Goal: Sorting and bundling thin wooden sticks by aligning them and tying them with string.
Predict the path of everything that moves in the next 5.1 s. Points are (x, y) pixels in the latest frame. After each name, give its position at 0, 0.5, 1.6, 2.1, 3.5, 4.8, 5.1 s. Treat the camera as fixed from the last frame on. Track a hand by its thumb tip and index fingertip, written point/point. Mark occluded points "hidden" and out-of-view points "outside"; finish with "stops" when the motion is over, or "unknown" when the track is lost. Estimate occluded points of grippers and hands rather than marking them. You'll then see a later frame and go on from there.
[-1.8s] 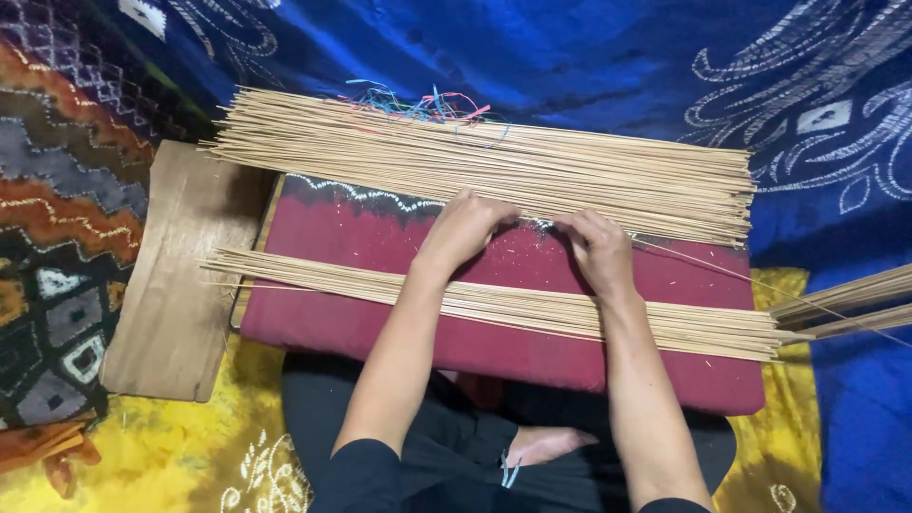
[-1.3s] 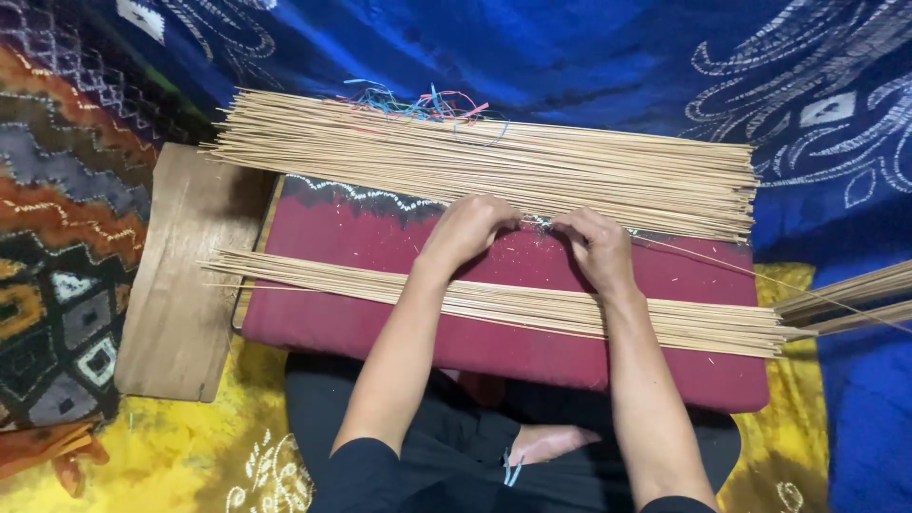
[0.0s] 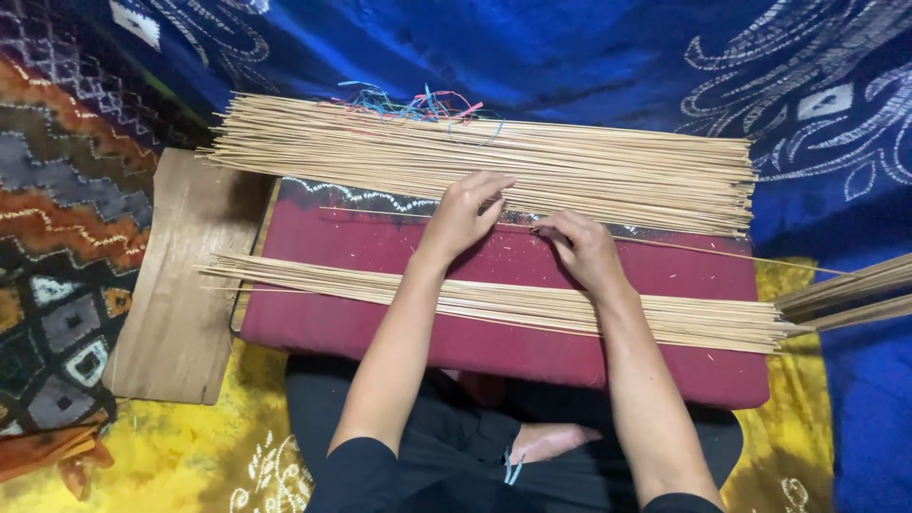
single thin wooden stick: (598, 235) (596, 237) (530, 228) (531, 230) (474, 222) (382, 221) (352, 215)
left hand: (502, 204)/(517, 184) (494, 207)/(517, 191) (509, 229)/(517, 232) (516, 232)/(522, 235) (496, 225)/(500, 231) (497, 240)/(501, 238) (485, 236)/(491, 238)
right hand: (546, 232)/(535, 229) (543, 233)/(534, 231) (544, 236)/(540, 233) (544, 235)/(541, 234) (546, 234)/(545, 234) (544, 243)/(545, 245) (552, 245)/(552, 245)

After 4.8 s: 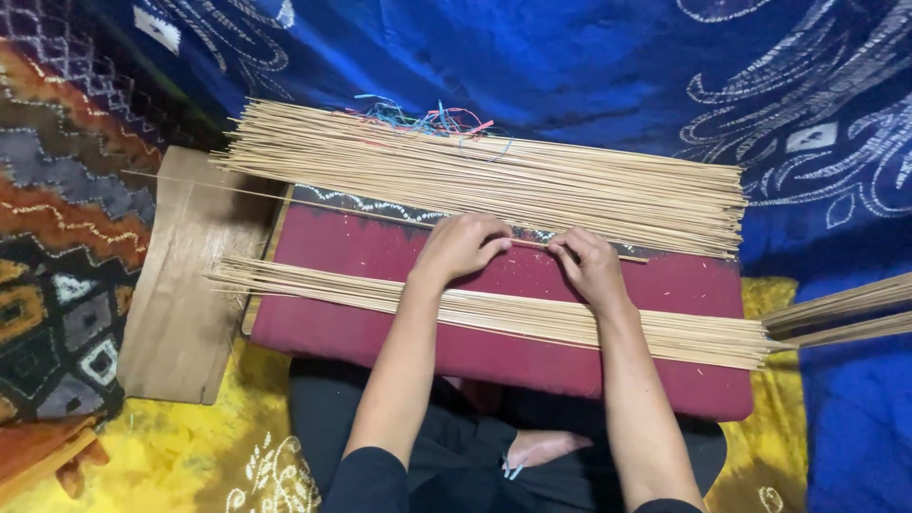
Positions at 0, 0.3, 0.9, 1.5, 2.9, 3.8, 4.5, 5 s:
single thin wooden stick: (392, 218) (363, 211) (329, 216) (276, 226) hidden hidden hidden hidden
bunch of thin wooden sticks: (499, 313) (499, 313) (499, 313) (499, 313) (509, 314) (515, 290) (505, 295) (501, 299)
left hand: (505, 241)/(508, 239) (492, 237)/(498, 239) (507, 244)/(509, 246) (498, 233)/(502, 232) (414, 287)/(418, 280) (431, 283)/(429, 268) (456, 318)/(432, 270) (454, 294)/(431, 252)
right hand: (549, 246)/(550, 248) (556, 249)/(556, 249) (557, 249)/(556, 251) (640, 222)/(634, 206) (642, 340)/(637, 315) (610, 321)/(614, 298) (577, 335)/(596, 294) (572, 318)/(591, 283)

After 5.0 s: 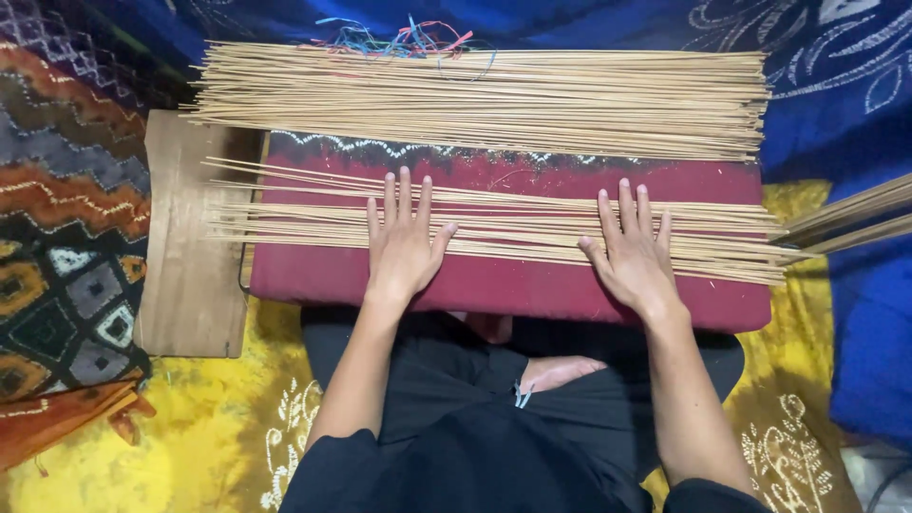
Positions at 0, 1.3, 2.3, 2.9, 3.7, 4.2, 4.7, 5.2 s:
bunch of thin wooden sticks: (502, 225) (499, 231) (493, 236) (498, 209) (500, 191) (492, 197) stops
left hand: (454, 225)/(426, 183) (466, 240)/(458, 204) (488, 269)/(475, 219) (486, 234)/(473, 184) (461, 233)/(474, 217) (464, 239)/(466, 234) (463, 239)/(464, 227) (462, 239)/(462, 227)
right hand: (582, 238)/(603, 198) (578, 235)/(585, 201) (569, 259)/(573, 216) (570, 232)/(578, 188) (595, 239)/(593, 226) (586, 245)/(587, 239) stops

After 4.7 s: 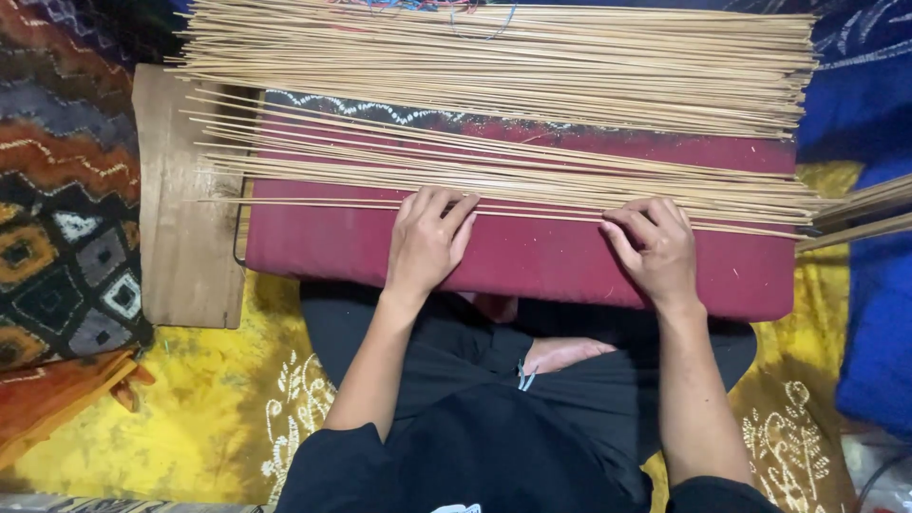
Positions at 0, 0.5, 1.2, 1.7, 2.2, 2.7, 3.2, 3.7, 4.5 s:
small bunch of wooden sticks: hidden hidden (507, 214) (508, 215) (508, 216) (502, 219) (489, 244) (485, 258) (487, 258)
left hand: (473, 216)/(476, 203) (473, 216)/(473, 203) (473, 217)/(475, 206) (475, 218)/(478, 206) (477, 218)/(479, 203) (479, 222)/(474, 213) (448, 245)/(454, 239) (434, 249)/(433, 227) (484, 209)/(494, 210)
right hand: (604, 223)/(604, 215) (602, 227)/(603, 215) (610, 223)/(607, 218) (606, 224)/(605, 214) (604, 225)/(609, 220) (594, 237)/(600, 220) (645, 263)/(643, 256) (667, 273)/(665, 253) (600, 220)/(594, 215)

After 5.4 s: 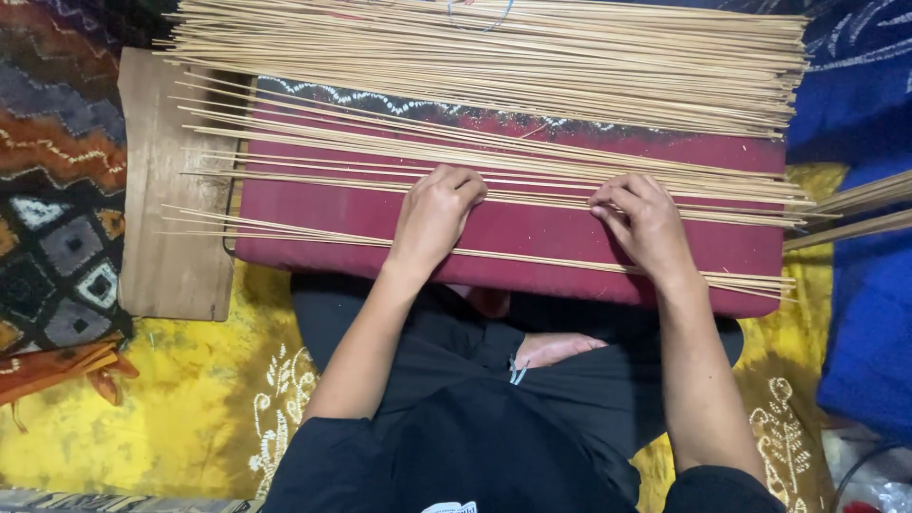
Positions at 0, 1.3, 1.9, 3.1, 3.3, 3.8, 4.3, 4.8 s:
small bunch of wooden sticks: (506, 198) (504, 206) (504, 207) (506, 211) (506, 210) (505, 206) (506, 201) (503, 221)
left hand: (479, 197)/(482, 202) (478, 209)/(478, 202) (477, 210)/(479, 197) (479, 213)/(482, 206) (479, 212)/(482, 206) (478, 208)/(485, 194) (476, 202)/(481, 200) (468, 246)/(470, 216)
right hand: (596, 212)/(595, 204) (597, 225)/(599, 211) (594, 229)/(597, 206) (606, 214)/(604, 200) (605, 213)/(606, 206) (600, 230)/(606, 209) (609, 218)/(606, 209) (593, 257)/(592, 231)

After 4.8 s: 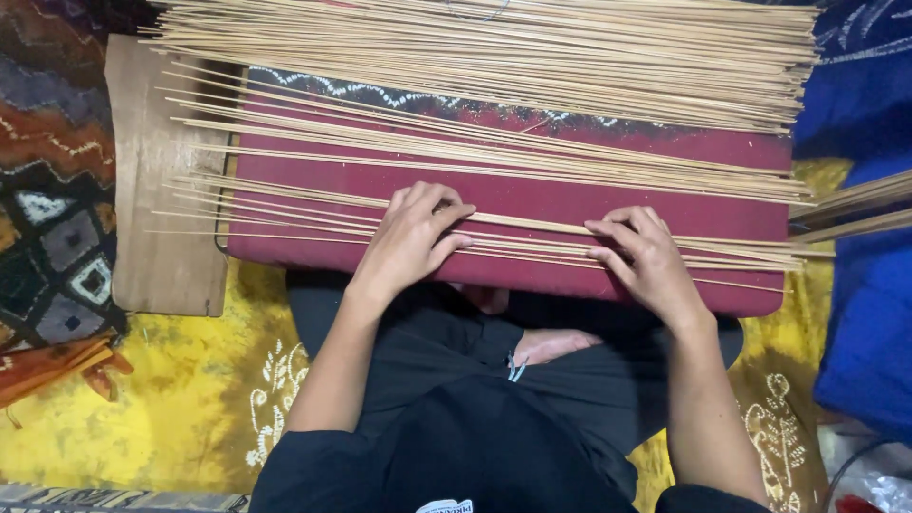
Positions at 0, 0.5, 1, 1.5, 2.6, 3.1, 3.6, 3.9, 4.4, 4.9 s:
left hand: (467, 244)/(469, 214) (467, 235)/(470, 226) (490, 177)/(495, 176) (486, 179)/(491, 171) (480, 179)/(486, 173) (473, 176)/(480, 176) (474, 175)/(479, 174) (473, 172)/(479, 174) (473, 168)/(478, 168) (471, 178)/(480, 172)
right hand: (592, 256)/(591, 229) (600, 247)/(595, 235) (593, 189)/(592, 178) (593, 194)/(593, 186) (586, 206)/(592, 191) stops

